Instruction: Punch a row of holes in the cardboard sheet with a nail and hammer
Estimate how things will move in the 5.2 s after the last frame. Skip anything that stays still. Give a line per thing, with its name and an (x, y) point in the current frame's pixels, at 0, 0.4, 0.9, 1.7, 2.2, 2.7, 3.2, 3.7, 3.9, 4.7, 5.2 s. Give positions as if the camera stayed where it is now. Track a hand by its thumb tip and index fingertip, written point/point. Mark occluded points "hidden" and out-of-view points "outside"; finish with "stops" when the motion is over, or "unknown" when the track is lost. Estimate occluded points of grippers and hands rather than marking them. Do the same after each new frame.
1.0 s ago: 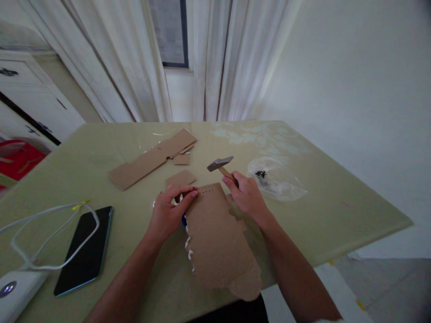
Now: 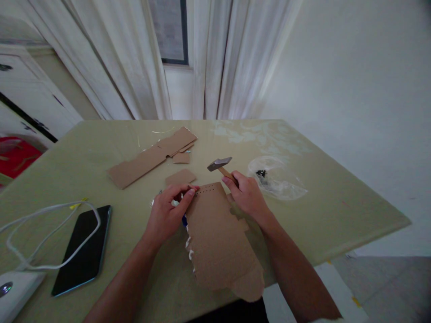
hammer with wooden handle: (228, 174) (226, 175) (226, 175) (225, 179) (221, 181) (223, 178) (219, 182) (222, 180) (219, 185) (222, 183) (220, 188)
left hand: (193, 190)/(197, 190) (196, 194)/(199, 193) (198, 195)/(201, 193) (200, 194)/(203, 192) (199, 193)/(202, 192) (199, 193)/(202, 192) (199, 194)/(202, 193) (199, 194)/(202, 192) (198, 194)/(201, 193) (204, 201)/(201, 187) (204, 200)/(201, 186)
right hand: (224, 178)/(231, 187) (223, 178)/(230, 188) (223, 179)/(230, 188) (222, 185)/(242, 195) (220, 187)/(238, 196) (219, 184)/(236, 194) (219, 186)/(236, 195) (219, 186)/(235, 196) (219, 191)/(234, 199) (220, 189)/(235, 200) (220, 193)/(235, 203)

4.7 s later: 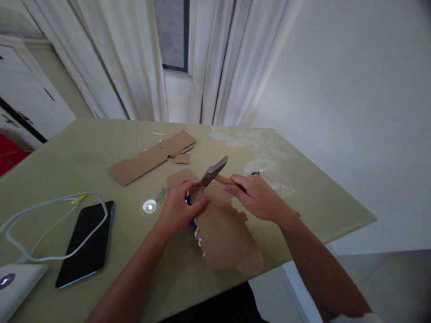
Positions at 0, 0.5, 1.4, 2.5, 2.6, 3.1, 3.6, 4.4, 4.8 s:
hammer with wooden handle: (224, 180) (221, 185) (220, 186) (215, 184) (220, 175) (230, 172) (228, 174) stops
large perforated cardboard sheet: (224, 230) (223, 230) (224, 230) (223, 233) (223, 233) (221, 232) (215, 230) (213, 235) (213, 235)
left hand: (206, 197)/(203, 185) (207, 196)/(203, 184) (206, 197)/(203, 184) (207, 197)/(201, 184) (206, 196)/(200, 183) (200, 188)/(196, 192) (195, 188)/(193, 191) (160, 186)/(155, 191) (157, 195)/(154, 199)
right hand: (222, 185)/(236, 195) (222, 189)/(235, 198) (220, 190)/(230, 197) (214, 188)/(225, 195) (218, 179)/(229, 188) (227, 174)/(232, 180) (225, 176)/(229, 181) stops

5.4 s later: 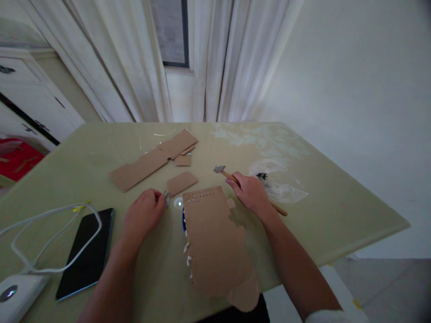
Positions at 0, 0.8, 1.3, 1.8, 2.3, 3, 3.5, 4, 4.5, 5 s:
hammer with wooden handle: (231, 177) (230, 176) (229, 177) (227, 178) (228, 178) (229, 179) (224, 181) (223, 181) (223, 182) (222, 185)
small metal nail: (166, 196) (186, 189) (199, 193) (197, 193) (198, 193) (201, 194) stops
left hand: (160, 196)/(160, 201) (183, 188)/(179, 189) (196, 194)/(196, 194) (197, 194)/(197, 195) (197, 195)/(197, 195) (199, 195)/(201, 195) stops
right hand: (228, 179)/(233, 184) (227, 179)/(233, 183) (226, 180)/(232, 185) (224, 181)/(231, 185) (224, 181)/(231, 184) (227, 184)/(243, 195) (222, 186)/(235, 193) (221, 188)/(235, 197) stops

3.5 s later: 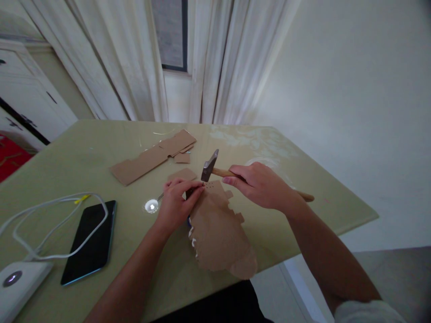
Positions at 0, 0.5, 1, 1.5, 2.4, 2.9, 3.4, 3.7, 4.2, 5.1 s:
hammer with wooden handle: (224, 173) (223, 173) (223, 175) (222, 178) (226, 175) (222, 180) (222, 183) (221, 184) (220, 184) (226, 172)
right hand: (223, 177)/(234, 185) (222, 178)/(234, 188) (223, 179)/(235, 188) (222, 182)/(233, 189) (224, 180)/(235, 189) (222, 185)/(233, 192) (221, 188)/(231, 194) (220, 188)/(229, 194) (220, 188)/(228, 194) (224, 175)/(233, 184)

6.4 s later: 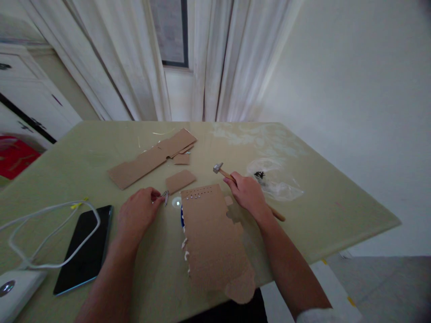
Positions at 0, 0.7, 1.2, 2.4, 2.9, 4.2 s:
hammer with wooden handle: (228, 176) (227, 178) (225, 178) (217, 185) (217, 185) (229, 180)
small metal nail: hidden (164, 197) (162, 178) (196, 193) (198, 194) (201, 194)
left hand: (162, 196)/(159, 199) (162, 196)/(160, 202) (166, 179)/(164, 181) (196, 194)/(195, 196) (196, 195)/(197, 195) (198, 196)/(201, 196)
right hand: (225, 178)/(231, 184) (224, 180)/(230, 184) (221, 180)/(228, 190) (207, 193)/(218, 198) (207, 193)/(218, 198) (227, 184)/(234, 195)

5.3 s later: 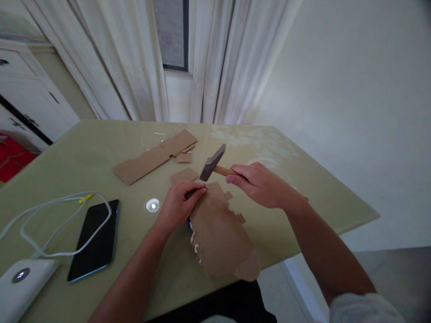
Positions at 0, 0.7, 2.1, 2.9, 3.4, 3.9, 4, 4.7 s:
hammer with wooden handle: (226, 171) (225, 174) (224, 178) (224, 181) (223, 184) (222, 186) (222, 186) (229, 172)
left hand: (204, 189)/(207, 189) (205, 190)/(207, 189) (205, 192)/(207, 191) (205, 193)/(206, 192) (209, 197)/(209, 189) stops
right hand: (224, 178)/(237, 187) (225, 180)/(239, 188) (225, 183)/(237, 190) (226, 187)/(236, 193) (224, 189)/(233, 194) (223, 191)/(231, 196) (223, 191)/(230, 196) (227, 176)/(237, 186)

